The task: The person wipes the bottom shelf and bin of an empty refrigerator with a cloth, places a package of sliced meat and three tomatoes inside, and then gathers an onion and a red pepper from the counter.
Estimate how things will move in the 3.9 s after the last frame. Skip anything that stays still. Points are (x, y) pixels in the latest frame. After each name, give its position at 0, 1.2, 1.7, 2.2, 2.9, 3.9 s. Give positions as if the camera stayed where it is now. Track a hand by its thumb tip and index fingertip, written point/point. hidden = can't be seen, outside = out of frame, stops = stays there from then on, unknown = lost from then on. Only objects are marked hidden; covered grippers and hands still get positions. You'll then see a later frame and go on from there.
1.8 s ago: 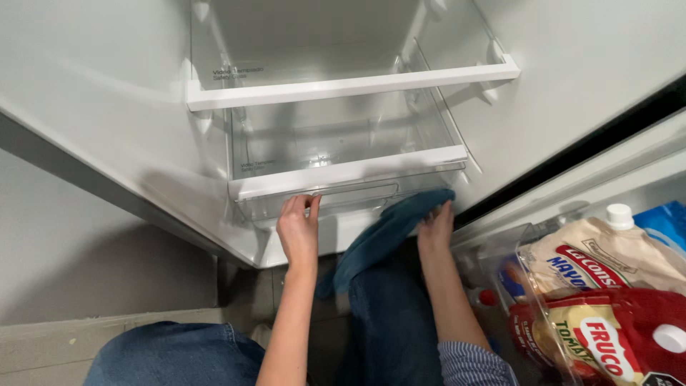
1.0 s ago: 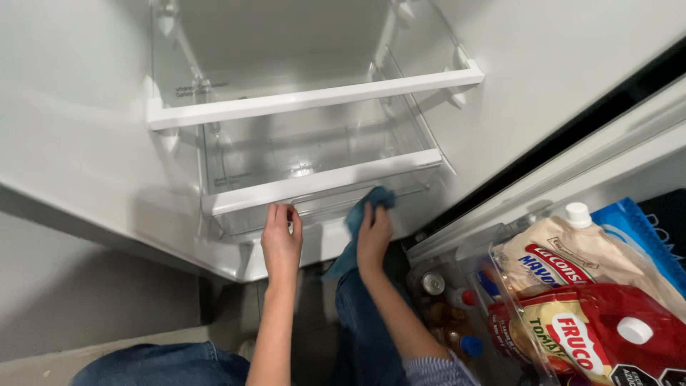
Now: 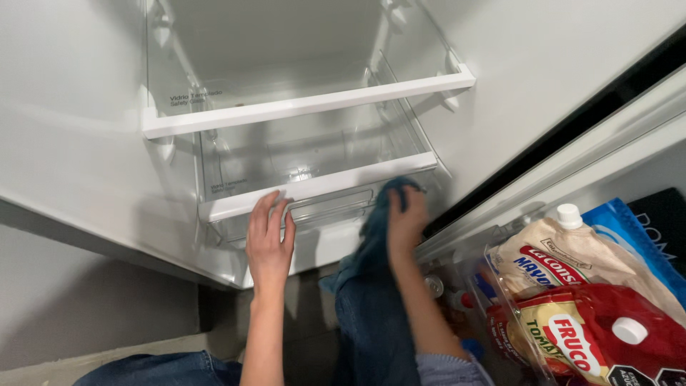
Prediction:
blue cleaning cloth: (375, 223) (294, 224) (349, 248) (359, 255) (335, 263) (327, 241)
left hand: (284, 212)/(286, 202) (272, 227)/(285, 199) (269, 248)/(271, 238) (295, 239)/(294, 234) (323, 241)/(317, 230) (300, 251)/(294, 240)
right hand: (392, 190)/(403, 187) (277, 237)/(272, 215) (367, 218)/(375, 204) (374, 217)/(384, 208) (350, 250)/(351, 243) (338, 229)/(346, 221)

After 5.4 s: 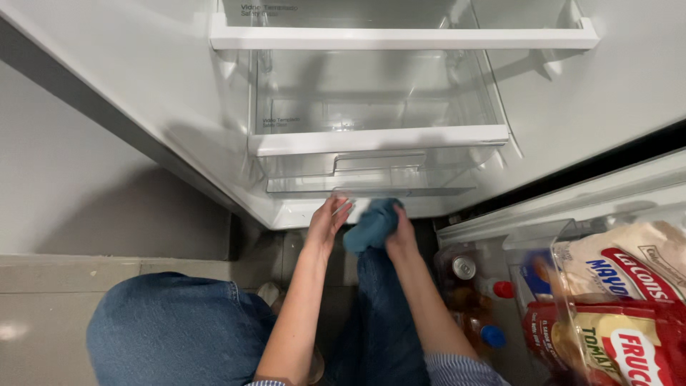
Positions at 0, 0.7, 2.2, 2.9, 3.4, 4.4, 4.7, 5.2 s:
blue cleaning cloth: (372, 225) (367, 217) (345, 224) (350, 227) (429, 204) (406, 221) (400, 225) (367, 200)
clear plastic crisper drawer: (370, 182) (365, 179) (357, 175) (359, 185) (364, 198) (342, 192) (336, 185) (338, 181)
left hand: (335, 195)/(340, 198) (343, 193)/(345, 188) (341, 190)/(343, 188) (343, 195)/(345, 192) (339, 226)/(345, 223) (271, 210)/(268, 208) stops
right hand: (393, 203)/(391, 201) (413, 203)/(389, 190) (346, 211)/(345, 206) (355, 210)/(359, 204) (462, 192)/(475, 175) (379, 182)/(376, 175) (374, 184)/(380, 183) (301, 186)/(290, 178)

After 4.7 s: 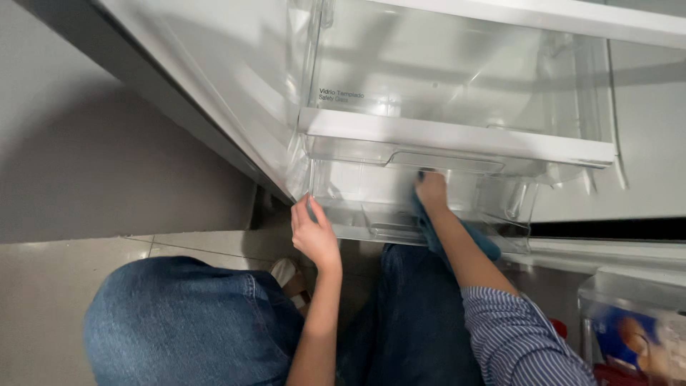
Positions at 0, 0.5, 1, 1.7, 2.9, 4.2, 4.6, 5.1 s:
blue cleaning cloth: (434, 227) (414, 201) (376, 204) (424, 206) (400, 229) (420, 234) (389, 234) (384, 231)
left hand: (311, 200)/(310, 198) (310, 198)/(309, 195) (311, 196)/(311, 192) (313, 199)/(313, 196) (311, 198)/(311, 195) (350, 215)/(354, 215) stops
right hand: (415, 178)/(421, 177) (343, 172)/(332, 162) (345, 180)/(332, 171) (357, 185)/(343, 168) (404, 196)/(396, 182) (452, 204)/(452, 208) (382, 195)/(384, 197) (400, 192)/(402, 191)

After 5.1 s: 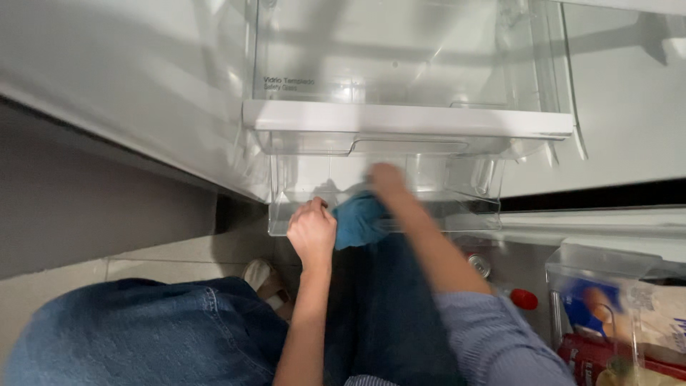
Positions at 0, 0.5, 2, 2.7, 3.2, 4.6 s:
blue cleaning cloth: (359, 219) (369, 224) (384, 205) (373, 190) (371, 188) (362, 203)
left hand: (320, 207)/(323, 208) (318, 208)/(323, 210) (325, 213)/(326, 215) (280, 215)/(273, 211) (286, 218)/(275, 210) (283, 213)/(276, 206)
right hand: (371, 178)/(373, 177) (357, 188)/(361, 188) (342, 189)/(347, 186) (310, 178)/(295, 166) (311, 170)/(296, 161) (303, 201)/(292, 197)

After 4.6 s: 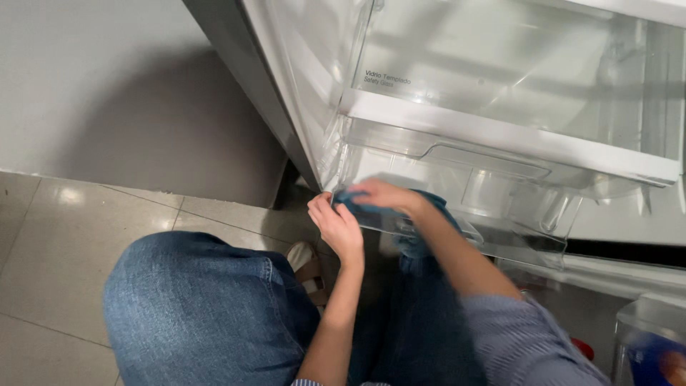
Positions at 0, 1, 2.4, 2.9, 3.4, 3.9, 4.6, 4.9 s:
blue cleaning cloth: (413, 214) (427, 203) (428, 204) (425, 205) (423, 207) (414, 217) (417, 218) (426, 211)
left hand: (338, 205)/(333, 198) (327, 202)/(334, 197) stops
right hand: (355, 200)/(345, 193) (372, 193)/(358, 188) (369, 171)/(358, 152) (373, 167)/(358, 149) (371, 173)/(359, 152) (339, 212)/(340, 215) (347, 207)/(337, 200) (383, 213)/(384, 208)

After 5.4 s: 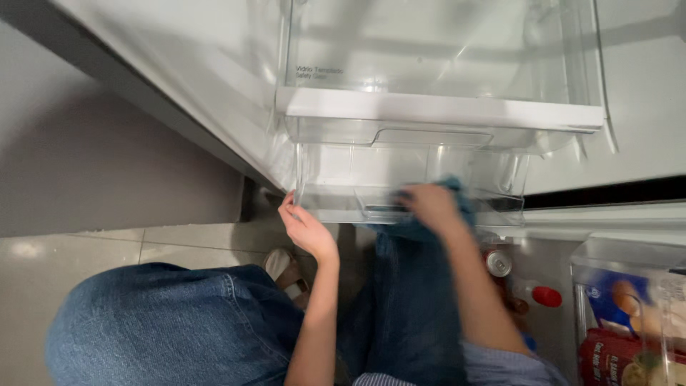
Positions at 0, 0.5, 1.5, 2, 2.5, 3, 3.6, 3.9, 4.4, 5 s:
blue cleaning cloth: (420, 217) (446, 211) (421, 232) (428, 210) (434, 233) (460, 300) (432, 358) outside hidden hidden
clear plastic crisper drawer: (407, 188) (404, 196) (415, 192) (401, 173) (401, 173) (401, 173) (401, 173) (401, 173) (401, 173) hidden
left hand: (289, 205)/(295, 195) (290, 209)/(290, 202) (366, 201)/(360, 198) (363, 163)/(342, 164) (408, 126)/(428, 89) unknown
right hand: (399, 198)/(404, 196) (436, 234)/(434, 214) (427, 230)/(434, 218) (446, 173)/(457, 173) (467, 208)/(469, 186) (542, 224)/(541, 187) (534, 260)/(534, 226) outside unknown

